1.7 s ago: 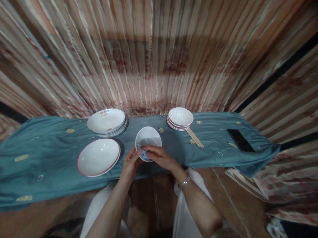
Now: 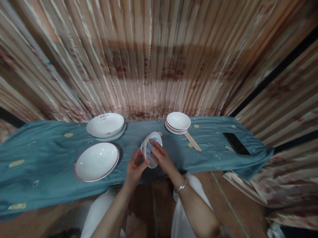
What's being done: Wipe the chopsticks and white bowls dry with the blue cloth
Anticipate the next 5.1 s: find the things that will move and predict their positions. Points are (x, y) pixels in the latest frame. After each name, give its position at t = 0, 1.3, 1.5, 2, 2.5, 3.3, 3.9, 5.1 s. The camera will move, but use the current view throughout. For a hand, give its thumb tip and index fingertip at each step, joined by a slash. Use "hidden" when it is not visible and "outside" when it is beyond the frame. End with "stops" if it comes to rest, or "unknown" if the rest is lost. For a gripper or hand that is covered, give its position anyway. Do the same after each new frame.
white bowl with red flower pattern: (151, 149) (151, 161) (144, 159) (139, 158) (143, 156) (143, 156) (143, 151) (153, 157)
blue cloth: (152, 147) (163, 141) (165, 140) (139, 154) (137, 150) (158, 150) (155, 160) (166, 145)
left hand: (149, 159)/(144, 149) (136, 154)/(144, 157) (133, 153)/(141, 156) (133, 153)/(137, 160) (127, 152)/(136, 154) (134, 151)/(138, 155) (133, 146)/(138, 151) (140, 156)/(144, 155)

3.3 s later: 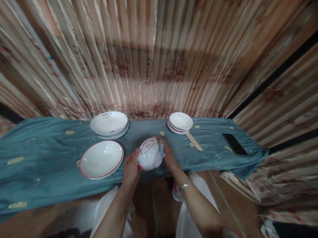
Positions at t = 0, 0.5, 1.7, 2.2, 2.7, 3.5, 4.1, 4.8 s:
white bowl with red flower pattern: (150, 154) (149, 149) (158, 155) (159, 151) (156, 154) (155, 148) (163, 150) (165, 154)
blue cloth: (162, 149) (158, 159) (170, 144) (153, 144) (154, 155) (169, 150) (173, 147) (178, 143)
left hand: (141, 148)/(144, 154) (141, 144)/(144, 149) (146, 154)/(149, 154) (147, 154)/(148, 153) (148, 151)/(152, 156) (144, 149)/(146, 149) (149, 153)/(153, 154) (152, 153)/(157, 157)
right hand: (163, 143)/(157, 138) (155, 153)/(152, 151) (169, 139)/(167, 140) (149, 162)/(143, 149) (154, 155)/(152, 140) (165, 144)/(160, 144) unknown

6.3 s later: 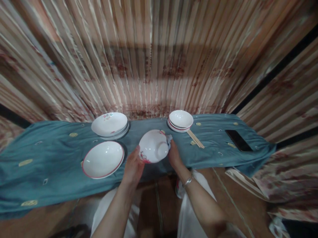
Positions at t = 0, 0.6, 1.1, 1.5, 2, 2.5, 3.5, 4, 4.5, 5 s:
white bowl with red flower pattern: (154, 146) (145, 142) (144, 141) (144, 139) (151, 143) (147, 141) (146, 143) (147, 143) (144, 143) (149, 143)
blue cloth: (169, 140) (159, 145) (154, 147) (153, 147) (160, 148) (158, 151) (158, 141) stops
left hand: (140, 145)/(145, 144) (134, 142)/(140, 135) (134, 141)/(141, 134) (137, 141)/(141, 143) (145, 144)/(147, 148) (133, 141)/(139, 135) (136, 142)/(141, 136) (137, 142)/(143, 136) (132, 143)/(137, 136) (139, 143)/(145, 137)
right hand: (170, 138)/(163, 137) (161, 142)/(161, 135) (155, 146)/(160, 135) (152, 148)/(159, 133) (162, 137)/(158, 134) (161, 141)/(156, 141) (160, 147)/(156, 139) (160, 149)/(153, 140) (163, 151)/(154, 144) (162, 151)/(157, 136)

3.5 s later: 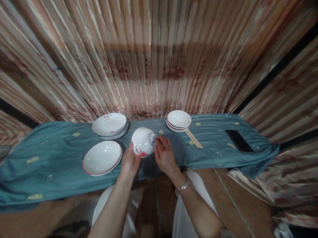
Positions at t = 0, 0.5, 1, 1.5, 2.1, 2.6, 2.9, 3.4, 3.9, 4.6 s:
white bowl with red flower pattern: (143, 142) (144, 142) (141, 142) (146, 143) (143, 142) (147, 142) (145, 141) (151, 142) (155, 145) hidden
blue cloth: (154, 141) (153, 142) (154, 143) (155, 142) (155, 144) (155, 143) (157, 167) (155, 142) (162, 126) (145, 138)
left hand: (133, 141)/(138, 136) (134, 141)/(140, 135) (129, 142)/(135, 136) (136, 142)/(142, 136) (132, 141)/(137, 136) (137, 142)/(144, 137) (134, 140)/(141, 138) (146, 142)/(149, 144) (148, 142)/(151, 143) unknown
right hand: (155, 146)/(152, 139) (155, 148)/(149, 139) (159, 151)/(151, 144) (158, 150)/(152, 136) (159, 150)/(151, 143) (160, 150)/(153, 138) (159, 152)/(150, 148) (157, 148)/(157, 132) (167, 122)/(167, 107) (144, 151)/(138, 140)

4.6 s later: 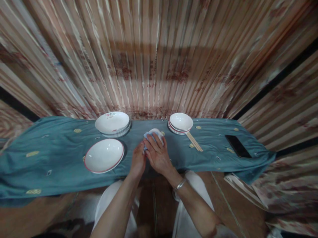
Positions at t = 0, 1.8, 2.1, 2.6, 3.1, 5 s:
white bowl with red flower pattern: hidden (157, 141) (150, 140) (152, 142) (152, 141) (151, 138)
blue cloth: (149, 138) (153, 158) (165, 161) (161, 144) (163, 154) (159, 154)
right hand: (147, 151)/(142, 140) (155, 154)/(154, 154) (167, 149)/(164, 146) (163, 151)/(157, 144) (165, 147)/(161, 142) (149, 144)/(144, 145)

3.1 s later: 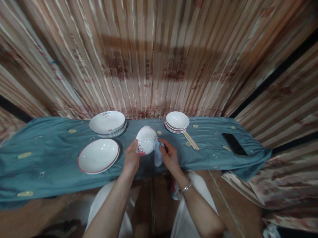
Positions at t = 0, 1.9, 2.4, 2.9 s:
white bowl with red flower pattern: (147, 140) (146, 137) (146, 137) (154, 143)
left hand: (139, 138)/(143, 138) (139, 137)/(143, 138) (135, 136)/(142, 132) (145, 141)/(149, 143)
right hand: (161, 146)/(157, 141) (144, 143)/(140, 144) (152, 141)/(148, 141) unknown

